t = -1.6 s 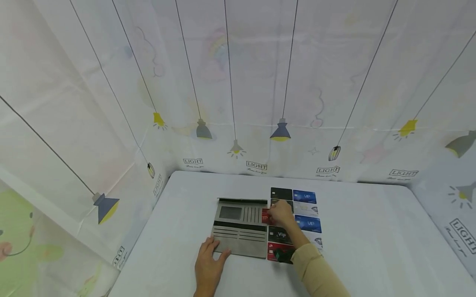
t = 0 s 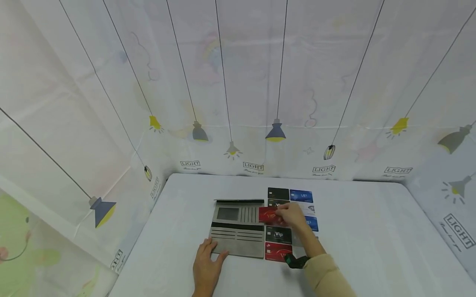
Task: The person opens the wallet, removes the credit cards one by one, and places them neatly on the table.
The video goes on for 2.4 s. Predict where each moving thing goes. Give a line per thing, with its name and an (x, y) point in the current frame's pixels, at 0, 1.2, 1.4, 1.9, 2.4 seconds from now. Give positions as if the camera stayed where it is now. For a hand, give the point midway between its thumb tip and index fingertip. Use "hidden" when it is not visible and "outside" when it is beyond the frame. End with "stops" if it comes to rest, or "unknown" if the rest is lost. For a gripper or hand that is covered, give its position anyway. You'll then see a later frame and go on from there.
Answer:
red VIP card: (271, 215) (299, 228) (305, 235) (309, 253) (309, 257)
right hand: (282, 209) (316, 226) (322, 232) (327, 250) (327, 255)

